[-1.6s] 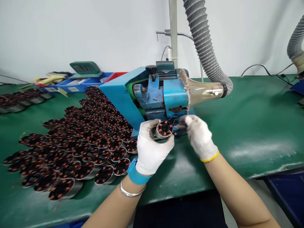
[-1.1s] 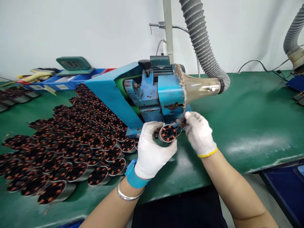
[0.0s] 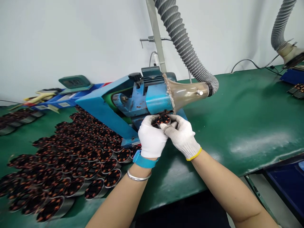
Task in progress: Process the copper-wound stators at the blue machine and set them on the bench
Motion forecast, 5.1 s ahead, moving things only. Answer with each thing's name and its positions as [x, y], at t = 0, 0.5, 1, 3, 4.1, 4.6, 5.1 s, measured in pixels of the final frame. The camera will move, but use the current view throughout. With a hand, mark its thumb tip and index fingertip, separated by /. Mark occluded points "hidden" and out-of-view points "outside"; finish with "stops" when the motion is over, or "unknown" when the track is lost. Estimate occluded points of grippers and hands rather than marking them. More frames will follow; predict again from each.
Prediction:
copper-wound stator: [163, 120] [162, 133] [162, 127] outside outside hidden hidden
copper-wound stator: [54, 208] [54, 208] [54, 208] [54, 208] [152, 160] [166, 131] [168, 120]
left hand: [171, 125]/[162, 117] [173, 133]/[160, 126] [169, 132]/[160, 120] outside [142, 173]/[139, 145] [159, 135]/[152, 123] [173, 122]/[169, 117]
right hand: [161, 125]/[163, 118] [171, 122]/[170, 126] [157, 134]/[161, 122] [159, 145]/[159, 136] [152, 173]/[137, 148] [158, 139]/[164, 123] [162, 124]/[170, 118]

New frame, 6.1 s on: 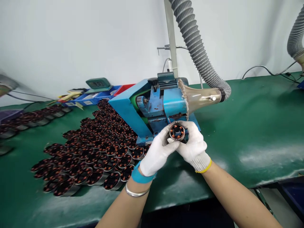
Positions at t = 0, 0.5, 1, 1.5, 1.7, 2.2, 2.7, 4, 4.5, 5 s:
copper-wound stator: [177, 132] [172, 139] [169, 144] [168, 141] [169, 143] [175, 135] [177, 122] [174, 135] [175, 123] [178, 123]
left hand: [181, 141]/[177, 123] [177, 146]/[171, 130] [173, 150]/[172, 135] [170, 149]/[170, 134] [171, 150]/[172, 137] [183, 140]/[173, 129] [184, 125]/[177, 121] [186, 136]/[172, 127] [184, 128]/[174, 120] [184, 129]/[176, 121]
right hand: [171, 139]/[176, 124] [180, 131]/[178, 135] [187, 127]/[190, 135] [186, 129]/[185, 123] [180, 143]/[176, 141] [173, 142]/[176, 128] [177, 125]/[179, 119] [173, 141]/[175, 127] [173, 128]/[175, 120] [177, 128]/[176, 121]

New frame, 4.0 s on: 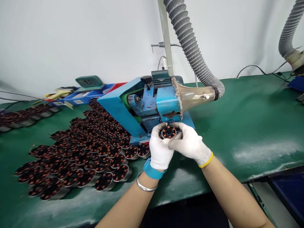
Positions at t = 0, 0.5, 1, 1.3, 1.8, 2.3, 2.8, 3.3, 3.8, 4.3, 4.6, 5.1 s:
copper-wound stator: [168, 133] [169, 122] [172, 121] [163, 135] [20, 220] outside outside hidden hidden hidden hidden hidden
copper-wound stator: [54, 191] [54, 191] [54, 191] [54, 191] [54, 191] [54, 191] [37, 207] [168, 132] [173, 123] [169, 130] [161, 130] [166, 134]
left hand: [180, 134]/[166, 126] [178, 126]/[168, 118] [178, 127]/[170, 119] [176, 139]/[162, 127] [62, 202]/[40, 197] [38, 205]/[3, 202] [58, 202]/[51, 205] [171, 140]/[162, 125] [177, 126]/[172, 121] [175, 135]/[169, 120] [170, 135]/[163, 120] [175, 136]/[166, 126]
right hand: [167, 139]/[170, 126] [167, 126]/[169, 119] [170, 126]/[170, 119] [163, 144]/[168, 127] [153, 172]/[151, 152] [154, 163]/[153, 150] [145, 177]/[141, 164] [162, 138]/[170, 124] [170, 128]/[174, 117] [167, 137]/[170, 122] [167, 146]/[163, 122] [177, 122]/[181, 133]

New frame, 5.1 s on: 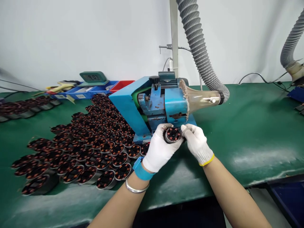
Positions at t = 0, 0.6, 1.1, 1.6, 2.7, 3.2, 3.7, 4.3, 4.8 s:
copper-wound stator: [172, 135] [176, 139] [173, 130] [179, 123] [180, 135] [174, 132] [175, 127] [176, 125] [177, 129]
left hand: [181, 138]/[172, 127] [183, 143]/[177, 132] [182, 135]/[172, 122] [186, 126]/[178, 119] [185, 138]/[176, 128] [183, 135]/[171, 125] [180, 129]/[174, 126] [180, 127]/[175, 121] [182, 132]/[176, 123]
right hand: [184, 124]/[187, 135] [183, 128]/[184, 131] [173, 139]/[176, 127] [177, 126]/[178, 120] [181, 129]/[180, 129] [174, 134]/[177, 125] [173, 128]/[173, 123] [176, 125]/[174, 120] [175, 132]/[177, 122]

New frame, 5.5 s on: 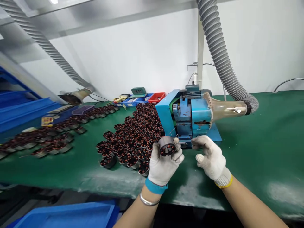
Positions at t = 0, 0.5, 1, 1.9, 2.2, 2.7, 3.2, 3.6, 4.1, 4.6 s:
copper-wound stator: [167, 147] [152, 162] [63, 153] [63, 153] [63, 153] hidden hidden hidden hidden hidden
copper-wound stator: [108, 162] [108, 162] [108, 162] [134, 170] [181, 156] [192, 141] [200, 145] [203, 146] [203, 131] [205, 130]
left hand: [156, 142]/[175, 141] [148, 165]/[157, 151] [91, 164]/[67, 165] [138, 175]/[134, 172] [185, 161]/[179, 147] [195, 149]/[192, 134] [202, 155]/[194, 140] [207, 153]/[200, 139] [204, 136]/[199, 128] [205, 136]/[201, 126]
right hand: [196, 155]/[193, 142] [196, 153]/[194, 143] [195, 148]/[196, 142] [180, 170]/[178, 155] [182, 166]/[179, 148] [194, 151]/[191, 134] [207, 131]/[206, 137] [217, 127]/[214, 132] [196, 131]/[198, 128] [199, 129]/[200, 126]

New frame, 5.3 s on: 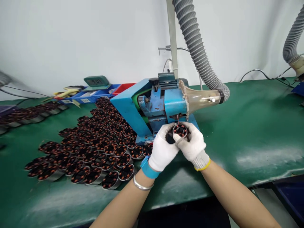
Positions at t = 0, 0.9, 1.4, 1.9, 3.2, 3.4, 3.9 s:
copper-wound stator: [180, 131] [165, 135] [163, 137] [168, 134] [173, 134] [174, 135] [175, 130]
left hand: [182, 138]/[176, 124] [173, 143]/[169, 127] [166, 144]/[167, 129] [174, 139]/[166, 123] [181, 138]/[170, 128] [183, 137]/[172, 128] [183, 134]/[172, 123]
right hand: [173, 133]/[178, 122] [188, 124]/[185, 124] [185, 124]/[187, 131] [173, 138]/[177, 127] [175, 139]/[176, 130] [189, 123]/[189, 133] [170, 139]/[175, 122]

